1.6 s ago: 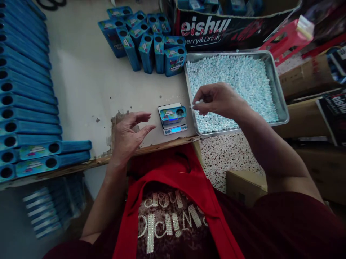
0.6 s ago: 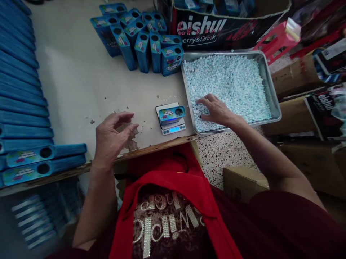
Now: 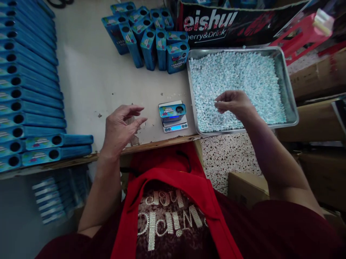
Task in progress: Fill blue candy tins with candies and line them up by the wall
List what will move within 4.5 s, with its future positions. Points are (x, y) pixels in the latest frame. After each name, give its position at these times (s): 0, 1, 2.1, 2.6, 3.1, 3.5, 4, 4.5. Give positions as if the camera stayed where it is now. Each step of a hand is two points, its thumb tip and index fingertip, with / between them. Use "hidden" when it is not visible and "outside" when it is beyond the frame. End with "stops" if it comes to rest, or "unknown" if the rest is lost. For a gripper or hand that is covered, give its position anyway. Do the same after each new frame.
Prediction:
blue candy tin: (172, 112) (172, 112) (172, 112) (172, 112) (172, 112) (172, 112) (173, 113) (93, 96)
left hand: (146, 118)/(143, 110) (141, 119)/(138, 112) (162, 108)/(161, 108) (152, 111)/(151, 110) (154, 111)/(152, 108) (163, 118)/(156, 98) (175, 118)/(174, 99) (97, 99)/(88, 90)
right hand: (210, 105)/(215, 103) (216, 111)/(213, 105) (193, 105)/(200, 105) (171, 110)/(178, 108) (203, 106)/(206, 103) (181, 107)/(184, 107) (191, 93)/(191, 93) (180, 58)/(184, 60)

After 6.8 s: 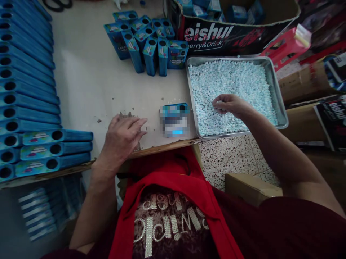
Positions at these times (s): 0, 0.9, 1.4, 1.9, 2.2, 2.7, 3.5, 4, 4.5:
left hand: (141, 129)/(146, 121) (137, 129)/(141, 122) (139, 129)/(142, 121) (141, 127)/(144, 117) (137, 127)/(140, 117) (133, 128)/(138, 119) (141, 127)/(143, 117) (136, 130)/(138, 121) (135, 130)/(138, 121)
right hand: (208, 104)/(215, 104) (183, 109)/(177, 108) (218, 105)/(219, 99) (189, 111)/(190, 105) (182, 109)/(178, 109) (205, 110)/(200, 104) (207, 107)/(215, 108) (181, 108)/(179, 107) (202, 101)/(201, 99)

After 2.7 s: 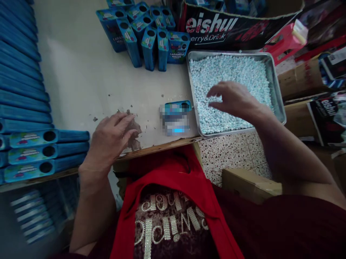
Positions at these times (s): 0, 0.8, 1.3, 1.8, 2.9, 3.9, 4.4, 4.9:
blue candy tin: (177, 110) (177, 110) (177, 110) (177, 110) (176, 110) (67, 123) (69, 123) hidden
blue candy tin: (163, 49) (163, 49) (163, 49) (163, 49) (163, 49) (163, 52) (178, 108) (179, 108)
left hand: (133, 127)/(137, 117) (141, 126)/(142, 115) (135, 129)/(138, 119) (134, 129)/(138, 119) (176, 114)/(178, 98) (77, 125)/(70, 106) (74, 124)/(65, 99) unknown
right hand: (206, 107)/(201, 101) (209, 105)/(216, 105) (183, 106)/(181, 105) (205, 99)/(202, 96) (202, 95)/(202, 97) (161, 45)/(172, 52) (184, 110)/(185, 108) (217, 106)/(221, 100)

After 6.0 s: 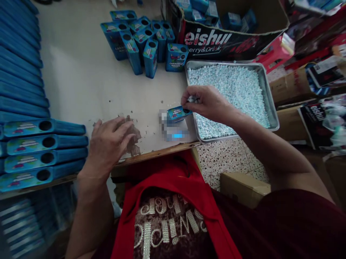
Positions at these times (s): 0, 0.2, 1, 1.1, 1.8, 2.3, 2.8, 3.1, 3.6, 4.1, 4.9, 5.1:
left hand: (129, 132)/(135, 123) (129, 131)/(134, 122) (138, 130)/(143, 122) (140, 131)/(144, 123) (132, 132)/(137, 123) (134, 134)/(138, 126) (146, 128)/(149, 117) (147, 127)/(150, 118) (136, 133)/(140, 123) (142, 130)/(146, 123) (134, 131)/(138, 124) (137, 129)/(139, 123)
right hand: (185, 108)/(183, 107) (184, 112)/(184, 109) (215, 110)/(216, 104) (209, 110)/(210, 106) (188, 111)/(182, 112) (214, 109)/(219, 108) (206, 115)/(206, 114) (202, 109)/(206, 108) (198, 107)/(193, 103) (209, 111)/(209, 112) (194, 101)/(195, 98) (216, 95)/(220, 92)

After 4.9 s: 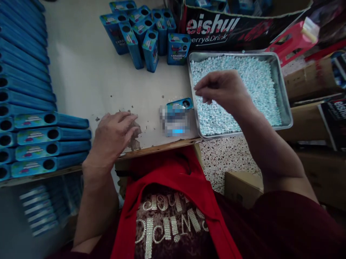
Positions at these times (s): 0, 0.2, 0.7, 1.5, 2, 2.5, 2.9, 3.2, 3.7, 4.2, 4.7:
blue candy tin: (179, 108) (179, 108) (179, 108) (179, 109) (173, 108) (175, 101) (193, 99) (195, 102) (192, 103) (189, 103) (175, 100)
left hand: (135, 126)/(139, 119) (136, 124)/(140, 118) (161, 109)/(158, 104) (185, 102)/(185, 101) (177, 125)/(155, 97) (179, 109)/(173, 96) (190, 98)/(192, 91) (188, 98)/(196, 94) (186, 103)/(195, 99) (187, 106)/(187, 97) (178, 106)/(163, 91)
right hand: (195, 95)/(196, 92) (220, 89)/(224, 85) (209, 90)/(204, 88) (208, 92)/(201, 95) (213, 86)/(211, 79) (211, 67)/(203, 81) (204, 89)/(202, 95) (205, 93)/(203, 95) (204, 98)/(206, 98) (209, 96)/(205, 93) (214, 91)/(198, 74)

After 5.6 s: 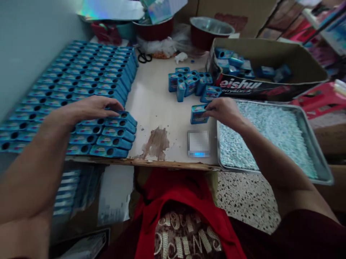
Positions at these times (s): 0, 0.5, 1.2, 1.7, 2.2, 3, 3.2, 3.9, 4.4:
blue candy tin: (200, 114) (202, 137) stops
bunch of blue candy tins: (190, 83) (190, 83) (188, 86) (188, 100) (193, 97) stops
handful of pale blue candies: hidden hidden hidden hidden hidden (252, 137) (254, 135) (218, 125) (227, 117)
left hand: (125, 118)/(121, 111) (166, 58)/(161, 66) unknown
right hand: (201, 114)/(206, 113) (214, 121)/(216, 119) (189, 89)/(195, 78) (187, 94)/(191, 84) unknown

